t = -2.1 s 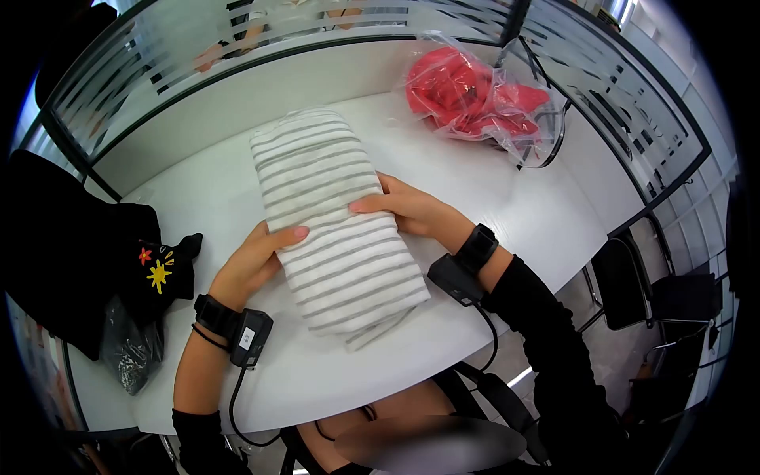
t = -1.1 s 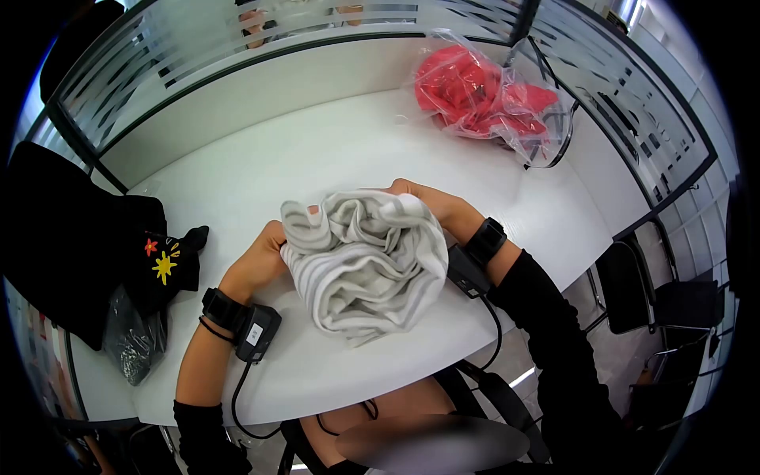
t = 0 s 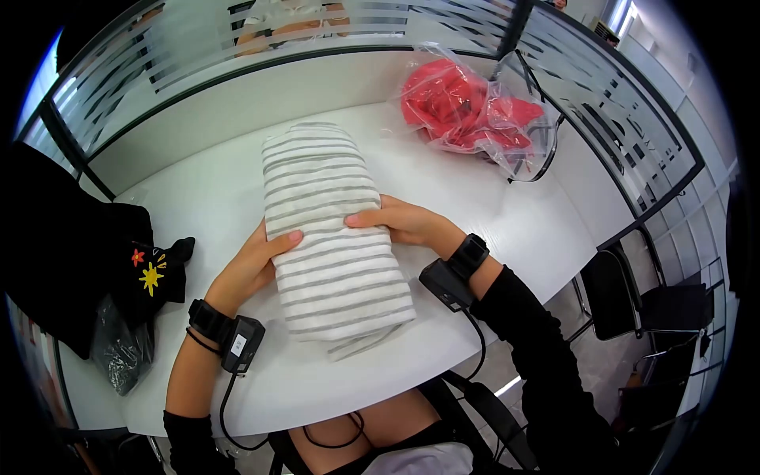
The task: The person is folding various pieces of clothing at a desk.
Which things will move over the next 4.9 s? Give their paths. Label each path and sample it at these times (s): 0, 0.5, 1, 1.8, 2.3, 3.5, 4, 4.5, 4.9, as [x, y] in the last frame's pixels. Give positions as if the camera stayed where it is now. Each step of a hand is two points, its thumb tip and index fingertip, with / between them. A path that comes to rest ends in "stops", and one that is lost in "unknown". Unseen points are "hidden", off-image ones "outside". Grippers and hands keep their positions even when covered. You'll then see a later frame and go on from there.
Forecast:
folded white and grey striped garment: [332, 235] [333, 235] [332, 233] [332, 237] [331, 236] [332, 235] [331, 236] [317, 239] [218, 304]
left hand: [302, 231]/[300, 206] [301, 232]/[299, 206] [298, 233]/[300, 211] [296, 229]/[304, 218] [296, 226]/[303, 218] [296, 227]/[302, 218] [296, 227]/[301, 219] [280, 230]/[292, 225] [183, 340]/[190, 313]

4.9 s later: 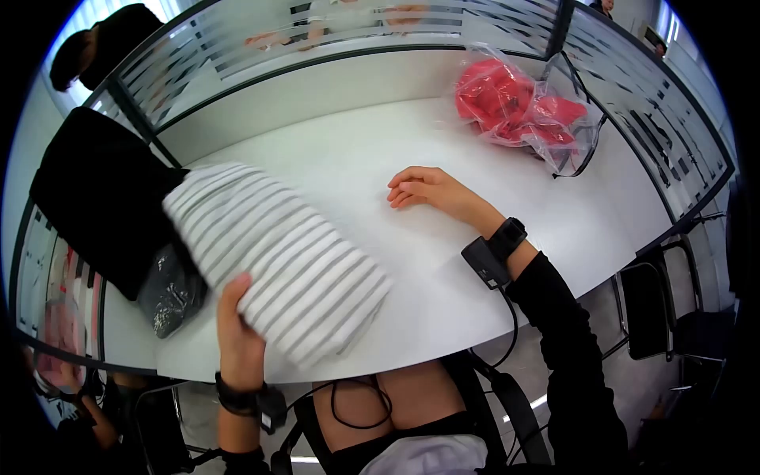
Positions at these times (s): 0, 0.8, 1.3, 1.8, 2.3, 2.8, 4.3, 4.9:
folded white and grey striped garment: [275, 259] [149, 350] [112, 381] stops
black T-shirt with colorful embroidery: [107, 199] [107, 199] [107, 199] [120, 193] [185, 164] [315, 205] [345, 200] [357, 185]
left hand: [240, 278]/[249, 260] [93, 360]/[91, 365] [68, 391]/[68, 392] [121, 226]/[104, 242] [323, 167]/[308, 191] [357, 224]/[364, 191] [344, 183]/[339, 157] [355, 209]/[344, 186]
right hand: [404, 184]/[395, 189] [404, 195]/[394, 198] [403, 198]/[394, 202] [402, 205]/[394, 207] [400, 198]/[387, 198] [403, 222]/[384, 196] [385, 180]/[391, 166] [442, 152]/[437, 137]

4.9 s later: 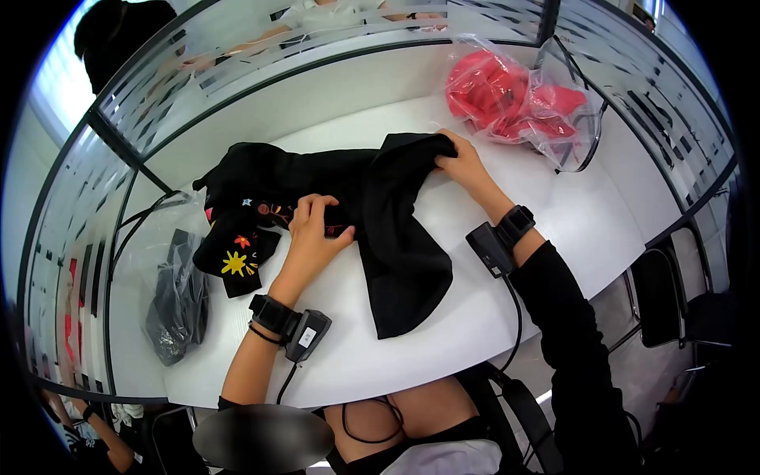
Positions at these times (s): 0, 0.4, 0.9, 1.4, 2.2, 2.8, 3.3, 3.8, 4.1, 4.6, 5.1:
black T-shirt with colorful embroidery: [347, 202] [349, 209] [341, 248] [390, 262] [395, 257] [393, 263] [383, 257] [381, 264] stops
left hand: [345, 229]/[332, 205] [318, 220]/[325, 211] [321, 226]/[307, 220] [378, 284]/[365, 285] [290, 204]/[282, 233] [308, 210]/[300, 169] [222, 176]/[219, 167] [205, 191]/[199, 187] [241, 206]/[206, 184] [239, 203]/[238, 212] [214, 186]/[239, 190]
right hand: [434, 158]/[428, 142] [455, 193]/[451, 183] [419, 206]/[432, 235] [411, 172]/[406, 164] [457, 157]/[451, 143] [437, 165]/[446, 127] [470, 143]/[467, 133] [482, 132]/[486, 126] [466, 158]/[466, 146] [453, 158]/[453, 146] [465, 141]/[460, 141]

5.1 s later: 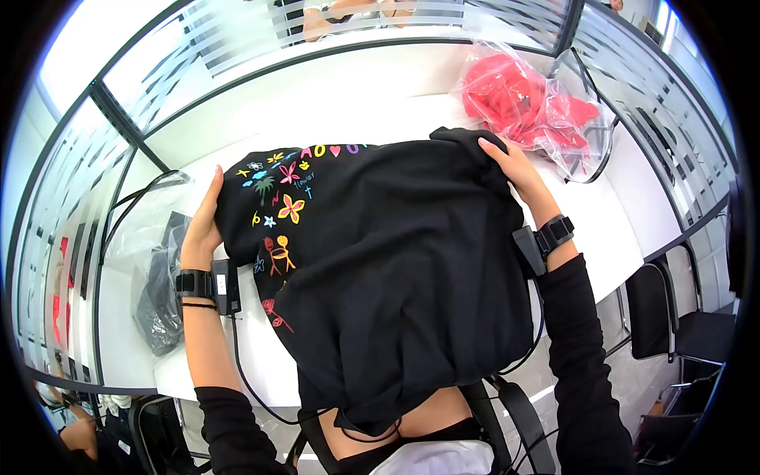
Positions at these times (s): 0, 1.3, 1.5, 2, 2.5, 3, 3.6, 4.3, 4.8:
black T-shirt with colorful embroidery: [394, 261] [385, 244] [390, 239] [395, 253] [392, 252] [387, 252] stops
left hand: [219, 167]/[244, 174] [176, 175]/[177, 154] [216, 158]/[217, 126] [270, 199]/[274, 194] [272, 241]/[279, 197] [260, 203]/[256, 176] [255, 198]/[251, 175] stops
right hand: [482, 142]/[475, 141] [510, 116]/[512, 112] [493, 127]/[510, 115] [449, 200]/[445, 200] [457, 238]/[425, 201] [434, 203]/[415, 169] [445, 155]/[432, 157] [474, 143]/[458, 144] [473, 144]/[459, 146]

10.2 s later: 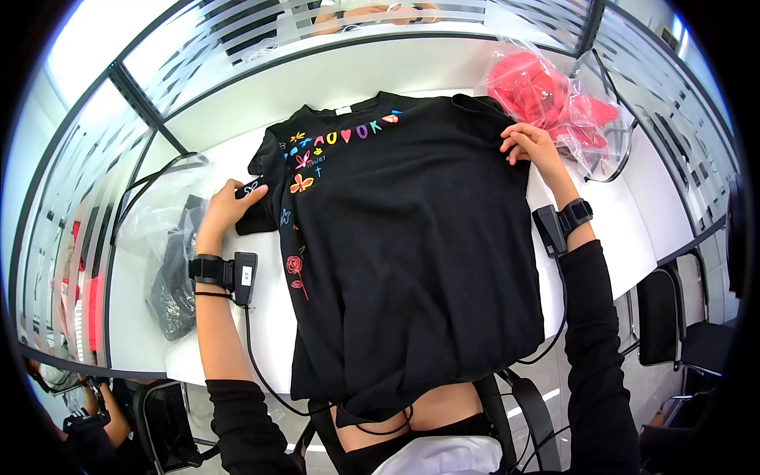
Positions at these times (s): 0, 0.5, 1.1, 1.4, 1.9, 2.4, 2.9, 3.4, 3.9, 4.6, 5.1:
black T-shirt with colorful embroidery: [407, 240] [408, 241] [411, 243] [414, 248] [419, 258] [417, 256] [414, 251] [420, 252] [414, 239] [411, 245] [412, 248]
left hand: [264, 190]/[239, 190] [236, 184]/[236, 184] [231, 162]/[228, 157] [236, 191]/[221, 189] [228, 216]/[220, 222] [200, 224]/[183, 208] [228, 264]/[193, 244] [223, 215]/[187, 221] [223, 215]/[211, 182] [188, 210]/[159, 177] [173, 215]/[156, 183]
right hand: [513, 132]/[505, 136] [520, 129]/[527, 113] [523, 129]/[529, 124] [530, 123]/[539, 126] [542, 141]/[537, 142] [569, 140]/[552, 140] [530, 156]/[550, 144] [537, 172]/[544, 143] [568, 132]/[559, 129] [573, 134]/[575, 145] [577, 111]/[583, 109]

